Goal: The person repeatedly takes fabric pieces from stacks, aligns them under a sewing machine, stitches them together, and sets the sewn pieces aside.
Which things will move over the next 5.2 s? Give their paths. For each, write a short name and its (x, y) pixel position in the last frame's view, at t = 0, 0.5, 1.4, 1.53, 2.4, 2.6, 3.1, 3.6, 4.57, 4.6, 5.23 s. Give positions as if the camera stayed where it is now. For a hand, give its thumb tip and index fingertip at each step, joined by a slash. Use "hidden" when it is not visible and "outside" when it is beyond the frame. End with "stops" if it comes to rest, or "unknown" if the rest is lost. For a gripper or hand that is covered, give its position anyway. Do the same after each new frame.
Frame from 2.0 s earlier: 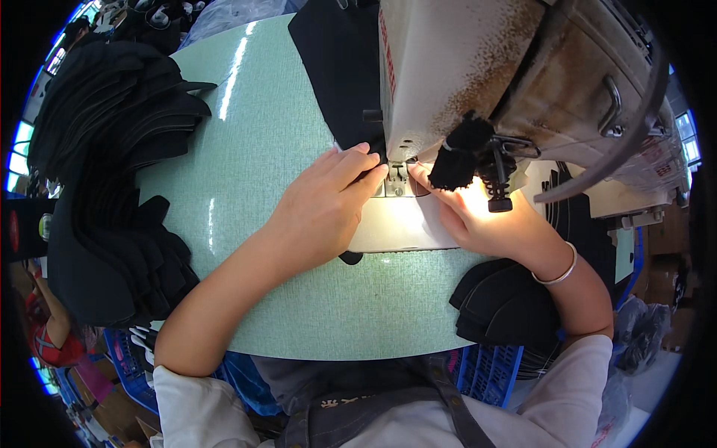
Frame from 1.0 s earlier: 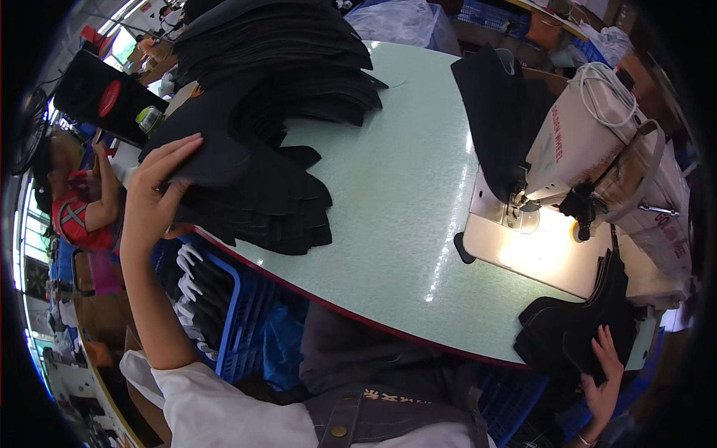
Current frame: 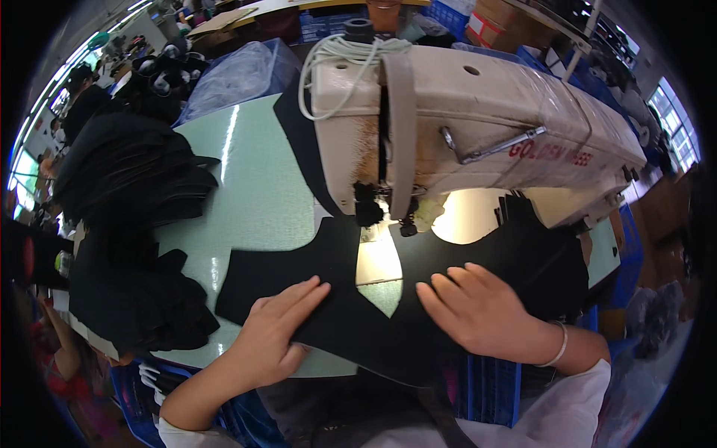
curved black fabric panel: (319, 291) (309, 267) (320, 278) (322, 278) (316, 274) (313, 267) (314, 265) (313, 258) (309, 240) (309, 240) (307, 214)
curved black fabric panel: (482, 274) (434, 268) (409, 265) (410, 265) (413, 264) (404, 253) (401, 252) (401, 252) (404, 252) (402, 252) (399, 258)
left hand: (301, 345)/(325, 285) (324, 301)/(337, 288) (355, 331)/(363, 264) (356, 330)/(364, 263) (354, 312)/(369, 257) (354, 307)/(366, 250) (355, 307)/(365, 252) (338, 301)/(363, 260) (317, 298)/(361, 268) (315, 297)/(360, 270) (325, 282)/(360, 255)
right hand: (444, 311)/(426, 284) (414, 279)/(406, 258) (413, 308)/(389, 270) (412, 307)/(387, 271) (413, 304)/(382, 261) (403, 285)/(380, 248) (406, 289)/(378, 251) (406, 277)/(387, 251) (412, 272)/(409, 260) (413, 271)/(410, 259) (414, 266)/(397, 250)

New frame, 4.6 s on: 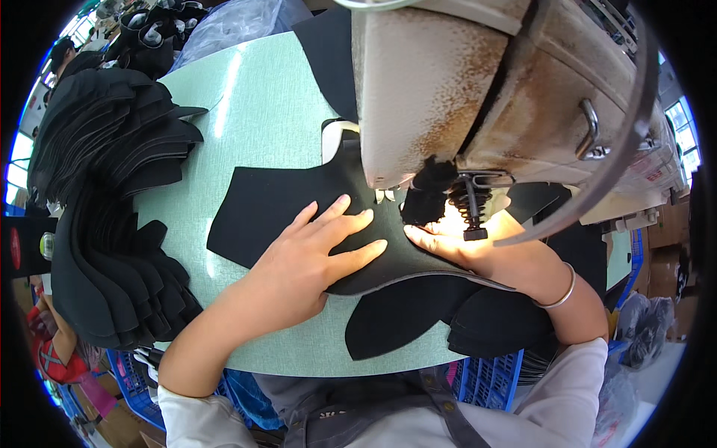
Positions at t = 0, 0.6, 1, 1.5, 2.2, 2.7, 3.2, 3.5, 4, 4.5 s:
curved black fabric panel: (314, 211) (313, 179) (319, 165) (319, 153) (327, 139) (326, 135) (325, 122) (327, 112) (323, 106) (319, 98)
curved black fabric panel: (437, 241) (432, 248) (431, 244) (424, 251) (416, 249) (406, 240) (402, 226) (403, 214) (401, 199) (386, 145)
left hand: (318, 279)/(375, 251) (331, 262)/(376, 233) (319, 246)/(376, 226) (317, 252)/(365, 237) (323, 240)/(369, 231) (355, 260)/(373, 243) (350, 239)/(370, 226) (347, 224)/(366, 212) (347, 221)/(362, 211) (350, 216)/(361, 204)
right hand: (439, 256)/(436, 241) (440, 250)/(422, 230) (458, 238)/(440, 219) (442, 240)/(431, 228) (435, 236)/(433, 225) (434, 262)/(410, 243) (434, 237)/(415, 223) (432, 221)/(425, 209) (434, 219)/(433, 211) (432, 206)/(414, 185)

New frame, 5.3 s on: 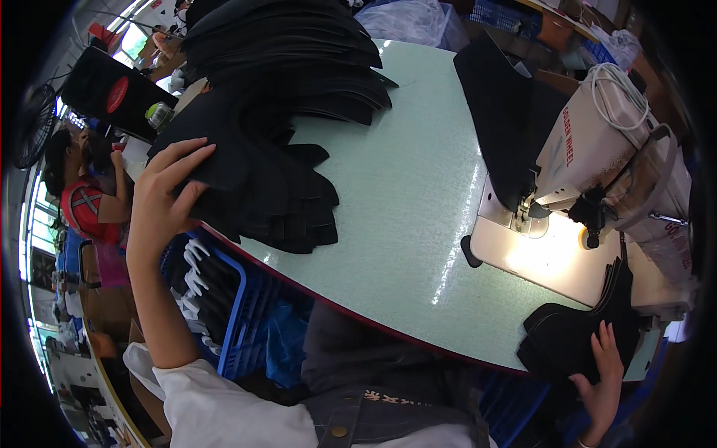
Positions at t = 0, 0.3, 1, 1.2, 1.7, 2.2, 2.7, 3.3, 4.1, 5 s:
curved black fabric panel: (213, 140) (207, 143) (280, 191) (440, 250) (467, 248) (472, 235) (474, 246) (468, 246) (462, 236) (475, 221)
curved black fabric panel: (583, 330) (583, 330) (603, 329) (602, 325) (618, 315) (564, 298) (554, 276) (552, 267) (548, 254) (551, 243)
left hand: (201, 191)/(205, 146) (175, 166)/(187, 126) (288, 195)/(294, 138) (372, 290)/(431, 250) (404, 289)/(460, 253) (457, 283)/(484, 261) (466, 302)/(501, 253) (469, 312)/(504, 251) (473, 298)/(506, 246) (468, 277)/(503, 252)
right hand: (574, 388)/(597, 334) (572, 380)/(593, 340) (575, 379)/(591, 345) (574, 380)/(590, 344) (604, 346)/(625, 299) (524, 284)/(524, 263) (511, 306)/(517, 264) (514, 305)/(514, 270) (518, 297)/(516, 263) (525, 288)/(521, 255)

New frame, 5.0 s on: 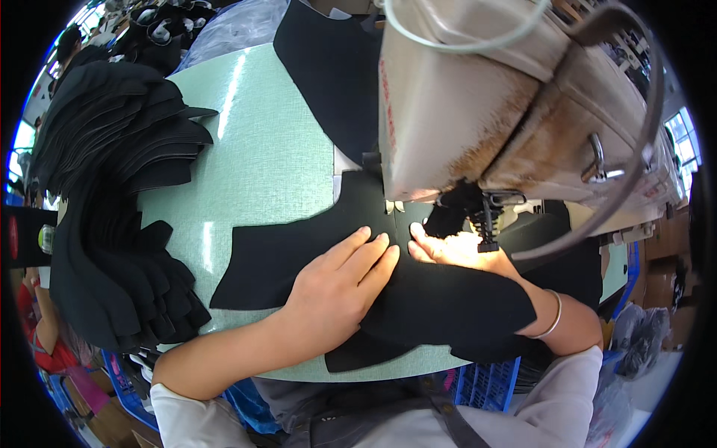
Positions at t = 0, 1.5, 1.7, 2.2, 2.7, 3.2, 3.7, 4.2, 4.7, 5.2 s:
curved black fabric panel: (330, 246) (325, 177) (324, 166) (328, 163) (335, 148) (334, 137) (338, 129) (342, 114) (343, 108) (342, 102)
curved black fabric panel: (437, 241) (435, 258) (438, 255) (431, 262) (418, 259) (419, 255) (413, 245) (409, 222) (410, 208) (406, 196)
left hand: (361, 295)/(389, 255) (336, 265)/(381, 240) (328, 254)/(374, 237) (341, 258)/(378, 240) (364, 265)/(389, 240) (361, 255)/(384, 233) (365, 257)/(382, 244) (361, 237)/(375, 225) (357, 227)/(371, 219) (359, 224)/(374, 209)
right hand: (435, 282)/(413, 251) (457, 253)/(454, 242) (470, 242)/(471, 230) (457, 254)/(444, 239) (444, 261)/(425, 243) (436, 250)/(431, 235) (443, 259)/(433, 248) (438, 227)/(415, 206) (440, 228)/(430, 217) (434, 227)/(435, 226)

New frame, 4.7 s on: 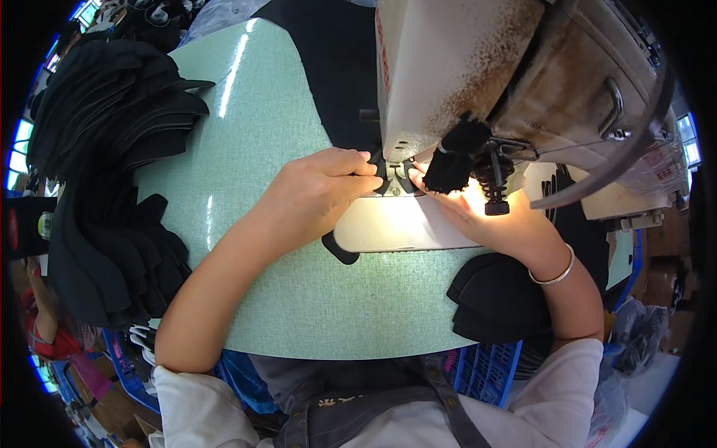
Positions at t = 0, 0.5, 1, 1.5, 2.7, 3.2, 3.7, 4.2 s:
curved black fabric panel: (342, 73) (341, 67) (342, 40) stops
curved black fabric panel: (76, 246) (76, 246) (76, 246) (79, 263) (302, 226) (324, 236) (343, 250) (340, 247)
curved black fabric panel: (521, 289) (521, 289) (521, 289) (521, 289) (491, 251) (477, 248) (456, 245) (456, 242)
left hand: (356, 195)/(370, 187) (358, 193)/(374, 177) (330, 231)/(350, 202) (120, 323)/(75, 252) (292, 295)/(321, 247) (332, 268)/(345, 218) (356, 275)/(381, 218) (356, 271)/(383, 223)
right hand: (443, 199)/(433, 187) (437, 198)/(439, 197) (481, 232)/(453, 198) (552, 302)/(556, 260) (506, 262)/(483, 222) (468, 253)/(439, 214) (437, 277)/(418, 234) (442, 276)/(421, 233)

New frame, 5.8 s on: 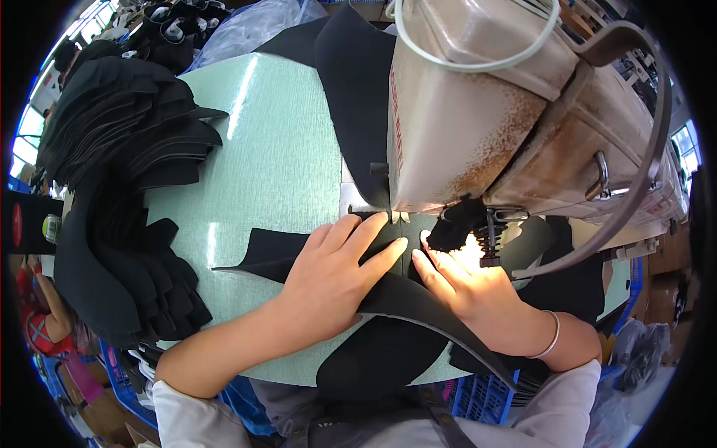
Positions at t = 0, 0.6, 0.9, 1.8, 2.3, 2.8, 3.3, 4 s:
curved black fabric panel: (342, 258) (342, 249) (341, 232) (331, 217) (330, 199) (323, 195) (328, 179) (343, 185)
curved black fabric panel: (448, 258) (443, 250) (435, 252) (442, 265) (441, 268) (466, 244) (475, 255) (433, 280)
left hand: (360, 293)/(397, 245) (362, 291)/(396, 244) (354, 282)/(386, 246) (331, 277)/(392, 250) (325, 272)/(383, 255) (382, 281)/(404, 239) (383, 278)/(396, 237) (334, 280)/(395, 263)
right hand: (442, 298)/(420, 250) (446, 289)/(419, 246) (447, 267)/(427, 238) (465, 259)/(445, 243) (467, 261)/(450, 247) (487, 261)/(445, 223) (498, 263)/(442, 237) (465, 287)/(425, 253)

